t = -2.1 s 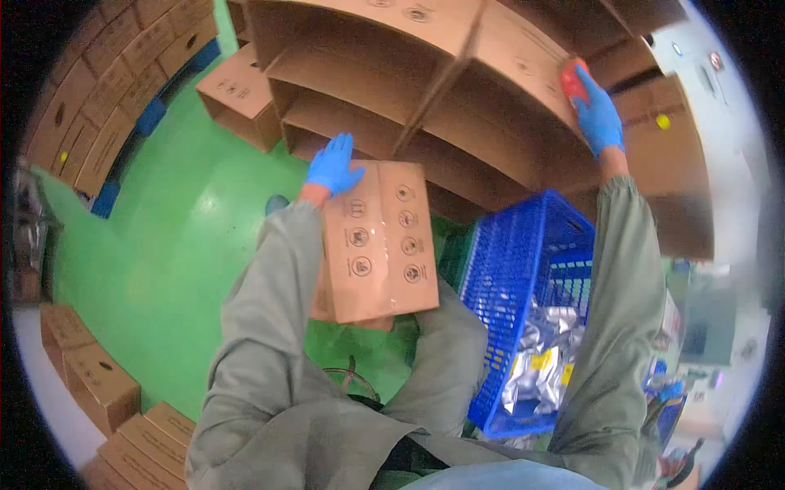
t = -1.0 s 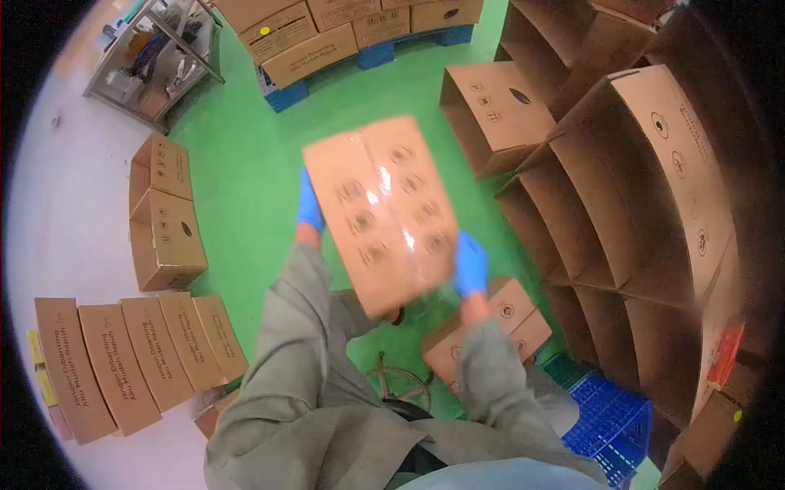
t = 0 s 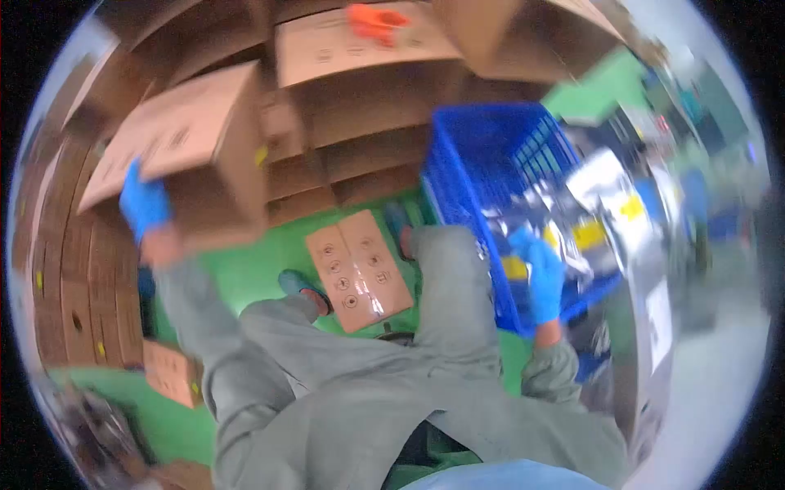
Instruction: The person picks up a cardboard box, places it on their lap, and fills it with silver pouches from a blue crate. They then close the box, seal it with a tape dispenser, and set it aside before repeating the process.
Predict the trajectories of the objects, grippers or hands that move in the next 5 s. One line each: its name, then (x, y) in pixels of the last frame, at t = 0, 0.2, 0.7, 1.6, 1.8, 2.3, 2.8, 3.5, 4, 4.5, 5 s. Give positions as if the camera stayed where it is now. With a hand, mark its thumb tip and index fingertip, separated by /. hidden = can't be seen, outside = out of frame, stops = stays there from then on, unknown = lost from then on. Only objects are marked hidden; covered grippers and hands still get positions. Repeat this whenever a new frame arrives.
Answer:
brown cardboard box: (184, 159) (167, 219) (336, 258) (351, 262) stops
silver pouch with yellow label: (611, 200) (611, 200) (622, 201) (312, 231) (307, 230) (334, 276) (339, 273) (323, 277) stops
silver pouch with yellow label: hidden hidden hidden (587, 217) (587, 217) (587, 217) (608, 207) (370, 204) (368, 237) (376, 258) (376, 258)
silver pouch with yellow label: (586, 235) (586, 235) (586, 235) (586, 235) (586, 235) (586, 235) (586, 235) (586, 235) (586, 235) (587, 225) (571, 250)
left hand: (147, 159)/(151, 150) (158, 288)/(152, 277) (348, 319)/(347, 308) (307, 241)/(293, 229) (293, 245)/(274, 236) (334, 290)/(310, 266) (334, 266)/(324, 258) (370, 238)/(358, 210) (366, 265)/(348, 257) (375, 283)/(365, 285) (375, 281)/(367, 280)
right hand: (531, 248)/(522, 238) (612, 270)/(613, 264) (634, 222)/(638, 218) (334, 206)/(327, 152) (331, 261)/(336, 221) (377, 255)/(381, 231) (633, 231)/(631, 231) (417, 222)/(417, 195) (404, 253)/(410, 234) (591, 254)/(622, 237) (578, 261)/(591, 257)

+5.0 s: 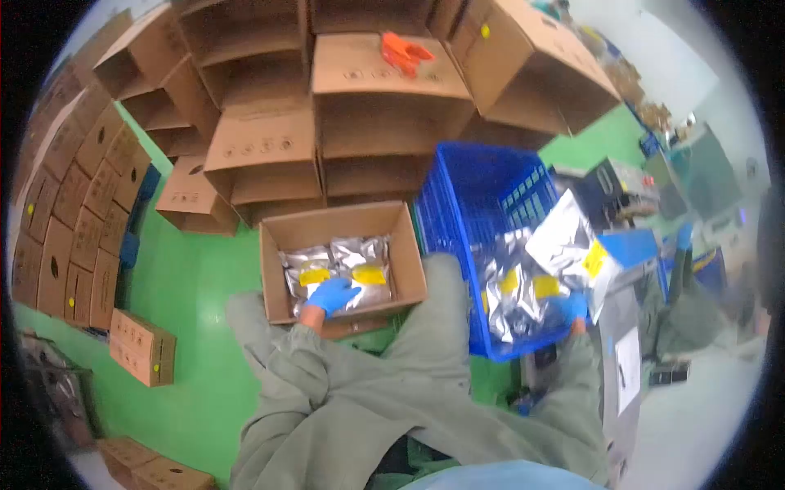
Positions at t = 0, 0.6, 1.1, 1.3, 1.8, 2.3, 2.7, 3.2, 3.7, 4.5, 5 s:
silver pouch with yellow label: (545, 288) (415, 205) (340, 254) (349, 243) (321, 246) (312, 271) (303, 271) stops
silver pouch with yellow label: (508, 290) (508, 290) (508, 290) (508, 290) (508, 290) (508, 290) (515, 269) (396, 212) (365, 227) (372, 264) (351, 243)
silver pouch with yellow label: (573, 249) (573, 249) (573, 249) (573, 249) (573, 249) (573, 249) (573, 249) (573, 249) (573, 249) (521, 286) (521, 262)
left hand: (358, 291)/(350, 289) (399, 255)/(392, 230) (322, 259)/(323, 246) (331, 255)/(320, 235) (302, 250)/(288, 241) (326, 301)/(316, 292) (334, 281)/(326, 273) (393, 236)/(383, 205) (352, 236)/(347, 233) (358, 290)/(364, 266) (380, 267)/(374, 249)
right hand: (550, 299)/(564, 297) (458, 259)/(460, 236) (358, 256)/(355, 244) (361, 248)/(360, 239) (340, 248)/(357, 232) (495, 244)/(511, 235) (509, 287)/(529, 283) (425, 237)/(422, 219) (378, 229)/(380, 230) (515, 269)/(539, 260) (524, 278)/(543, 268)

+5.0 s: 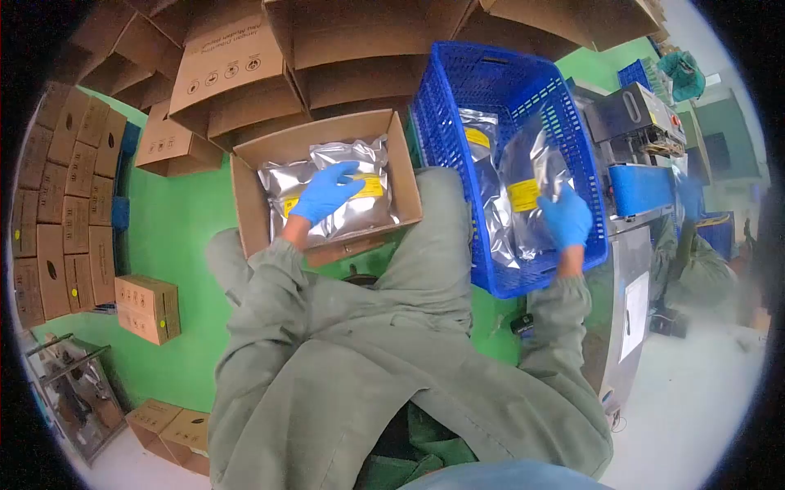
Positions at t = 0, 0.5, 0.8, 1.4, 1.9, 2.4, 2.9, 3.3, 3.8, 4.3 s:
brown cardboard box: (326, 186) (326, 186) (326, 186) (326, 186) (322, 179) (321, 170) (304, 179) (315, 171) stops
silver pouch with yellow label: (535, 184) (314, 136) (270, 171) (288, 200) (293, 140) (293, 140) (293, 140) (293, 140) hidden hidden
left hand: (364, 188)/(358, 166) (340, 146)/(330, 126) (279, 155)/(279, 151) (229, 243)/(219, 237) (238, 165)/(235, 163) (315, 196)/(306, 153) (302, 198)/(295, 157) (276, 116)/(255, 99) (306, 134)/(289, 113) (304, 146)/(300, 128)
right hand: (538, 204)/(560, 194) (370, 143)/(369, 131) (332, 145)/(346, 112) (302, 210)/(285, 172) (377, 192)/(390, 191) (323, 176)/(330, 176) (324, 162)/(329, 138) (329, 165)/(329, 144) (358, 20)/outside outside

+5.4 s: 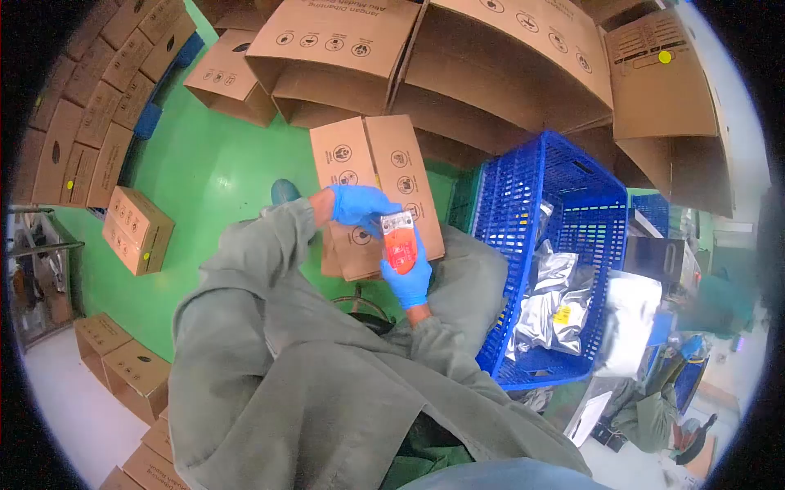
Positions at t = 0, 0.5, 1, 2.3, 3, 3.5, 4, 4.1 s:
orange tape dispenser: (399, 243) (392, 216) (366, 156) (400, 263) (386, 276) (587, 41) (554, 16) (554, 16)
brown cardboard box: (374, 196) (375, 196) (377, 215) (376, 192) (380, 193) (375, 187) (385, 204) (380, 208)
left hand: (400, 208)/(403, 223) (379, 161)/(380, 168) (357, 113)/(350, 112) (366, 276)/(396, 227) (397, 283)/(405, 259) (398, 228)/(401, 205) (294, 166)/(299, 170) (277, 185)/(285, 182)
right hand: (382, 261)/(414, 229) (378, 237)/(416, 198) (359, 158)/(378, 132) (395, 273)/(414, 243) (381, 281)/(387, 274) (570, 74)/(596, 30) (456, 200)/(459, 196) (455, 201)/(449, 198)

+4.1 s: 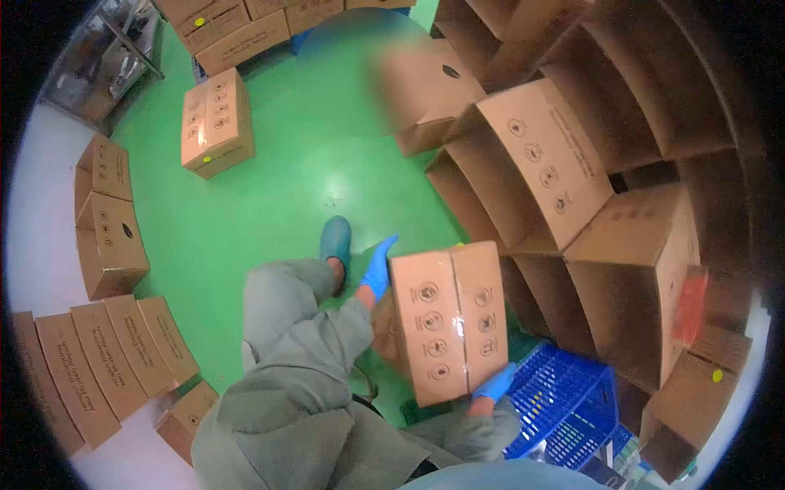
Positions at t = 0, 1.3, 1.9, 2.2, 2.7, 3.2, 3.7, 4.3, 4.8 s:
brown cardboard box: (449, 322) (289, 88) stops
brown cardboard box: (530, 169) (532, 157) (491, 331) (473, 376) (475, 355) stops
left hand: (395, 244)/(403, 246) (531, 143)/(536, 144) (445, 395)/(410, 387) (424, 433)/(427, 423) (427, 395)/(430, 391) unknown
right hand: (508, 364)/(503, 354) (526, 456)/(523, 443) unknown

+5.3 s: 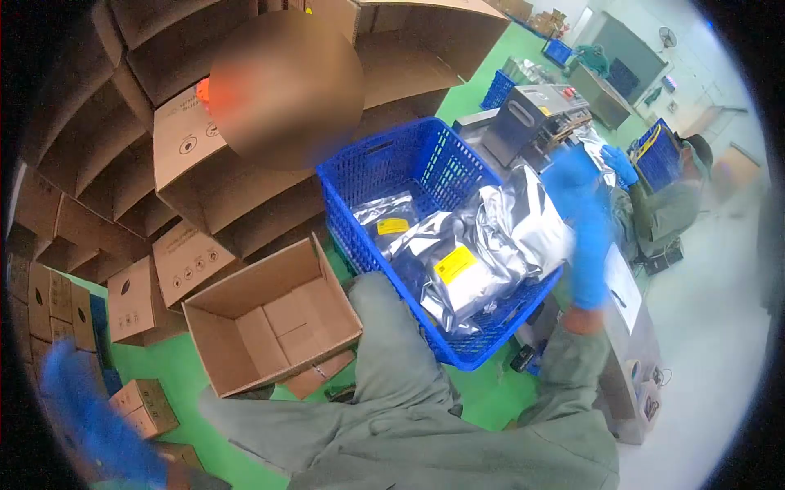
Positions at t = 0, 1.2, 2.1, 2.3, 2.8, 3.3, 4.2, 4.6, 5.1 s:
silver pouch with yellow label: (464, 272) (265, 298) (268, 337) (265, 337) (258, 336) stops
silver pouch with yellow label: hidden (556, 187) (556, 187) (560, 194) (294, 298) (228, 297) (292, 322) stops
silver pouch with yellow label: hidden hidden hidden hidden (532, 230) (532, 230) (532, 230) (529, 230) (299, 293)
left hand: (100, 355)/(94, 327) (261, 340)/(232, 297) (275, 355)/(268, 345) (274, 339)/(268, 325) (255, 311)/(277, 288) (229, 333)/(220, 311) (295, 346)/(290, 348) (296, 341)/(291, 339) (301, 307)/(312, 290)
right hand: (575, 231)/(580, 219) (232, 312)/(209, 288) (578, 227)/(577, 231) (583, 205)/(585, 202) (384, 339)/(343, 323) (272, 328)/(269, 313) (470, 236)/(504, 209) (549, 247)/(559, 249) (369, 386)/(353, 360)

